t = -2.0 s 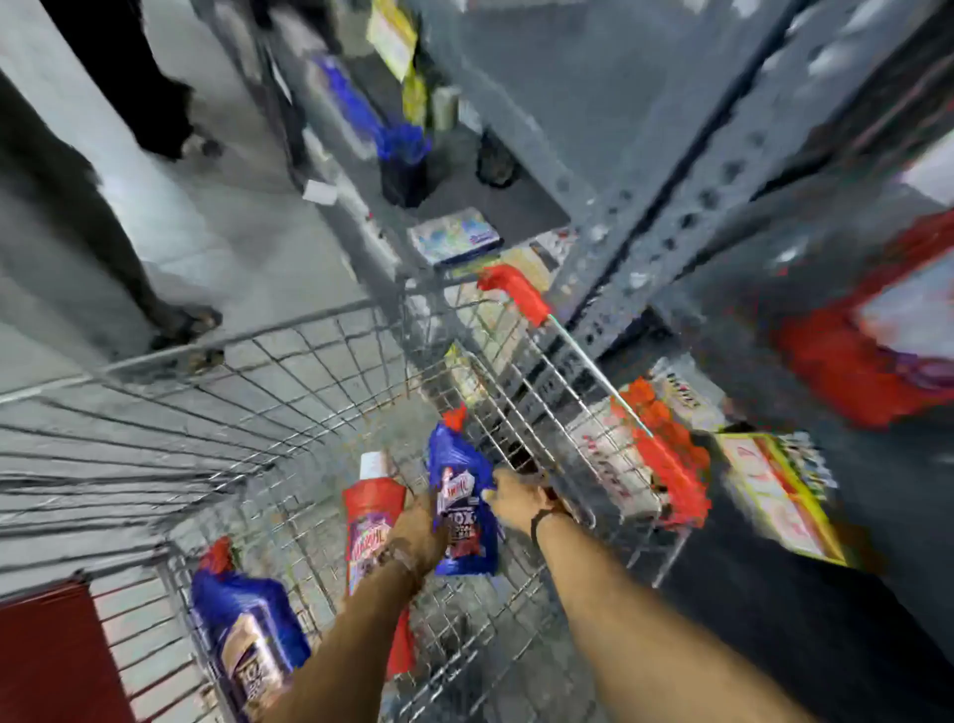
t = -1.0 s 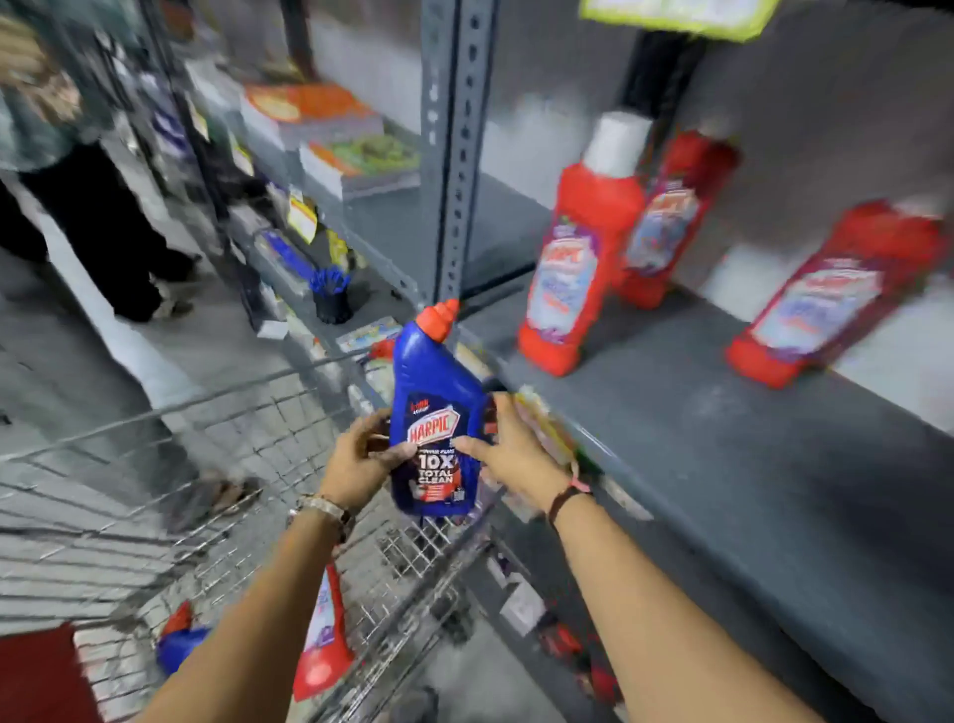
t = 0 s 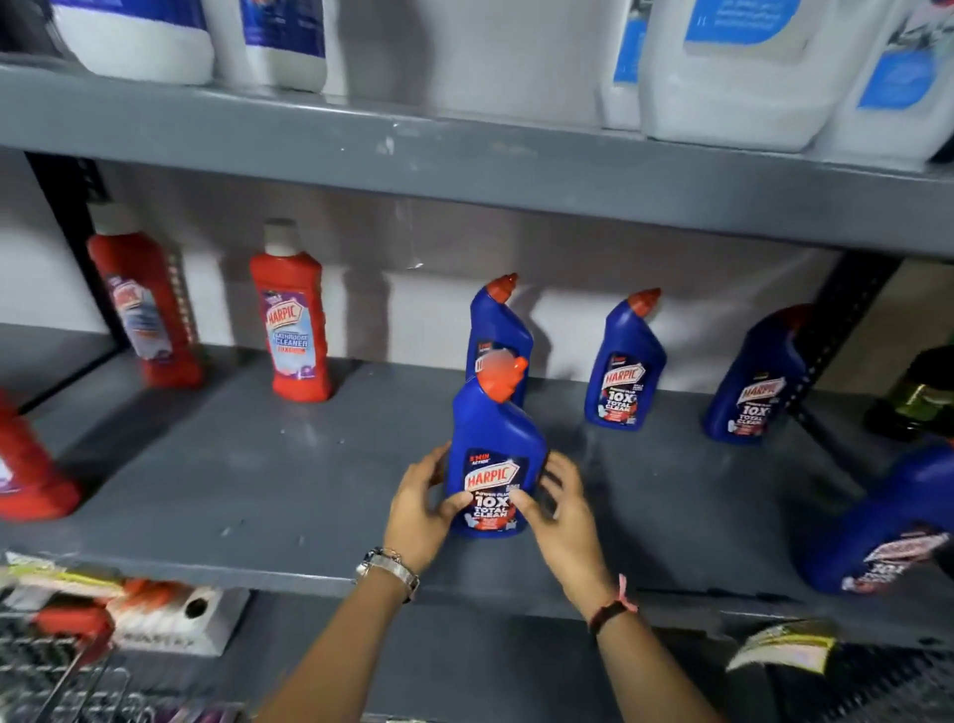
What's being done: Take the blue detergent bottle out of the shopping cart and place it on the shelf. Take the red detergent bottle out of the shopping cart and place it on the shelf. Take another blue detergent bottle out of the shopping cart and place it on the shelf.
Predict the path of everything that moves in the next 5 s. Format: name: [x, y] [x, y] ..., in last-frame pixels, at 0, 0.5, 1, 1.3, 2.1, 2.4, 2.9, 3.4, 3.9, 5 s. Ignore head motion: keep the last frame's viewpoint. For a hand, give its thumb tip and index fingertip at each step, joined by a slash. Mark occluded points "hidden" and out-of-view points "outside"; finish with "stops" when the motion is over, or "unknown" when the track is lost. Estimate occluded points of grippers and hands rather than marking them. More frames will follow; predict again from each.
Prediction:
red Harpic detergent bottle: outside outside outside outside outside [145, 440] [211, 410] [206, 438] stops
left hand: [467, 495]/[453, 449] outside outside outside outside [110, 458]/[96, 419] [160, 437]/[133, 398] outside outside outside
right hand: [513, 493]/[536, 458] [91, 655]/[83, 641] outside outside outside [168, 443]/[179, 406] [224, 422]/[251, 381] outside outside outside

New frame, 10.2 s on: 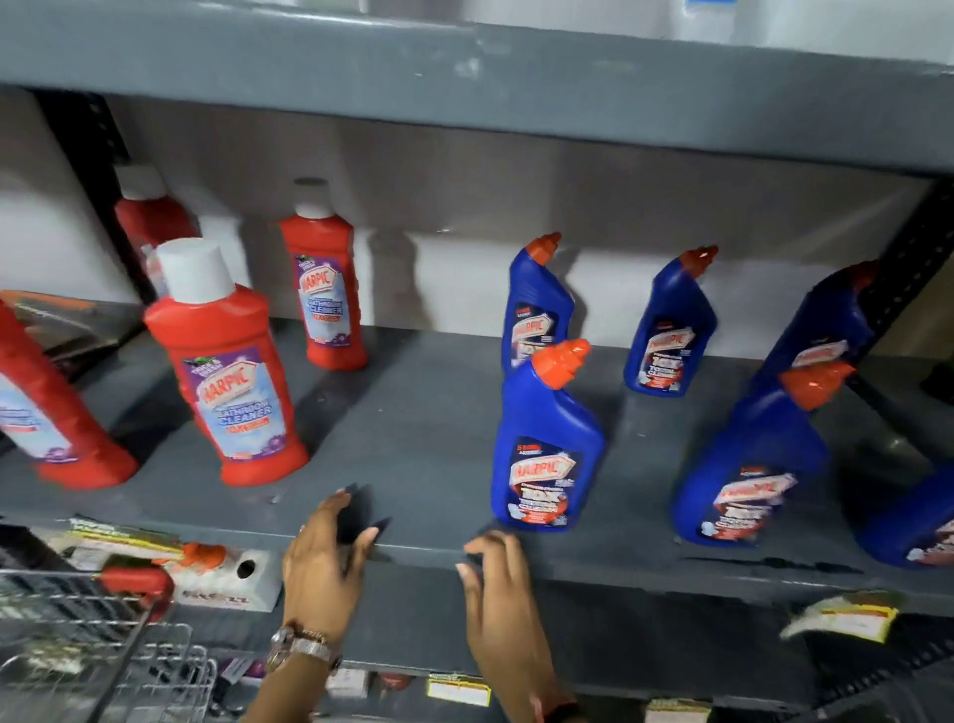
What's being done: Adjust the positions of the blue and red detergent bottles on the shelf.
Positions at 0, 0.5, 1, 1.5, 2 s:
red Harpic detergent bottle: [230, 379] [242, 377] [264, 387] [251, 387] [258, 395]
left hand: [374, 522]/[346, 502] [245, 477]/[229, 447] [261, 487]/[244, 447] [227, 484]/[243, 446] [254, 496]/[240, 451]
right hand: [461, 560]/[460, 550] [270, 477]/[298, 432] [265, 492]/[301, 449] [267, 494]/[304, 452] [260, 498]/[304, 457]

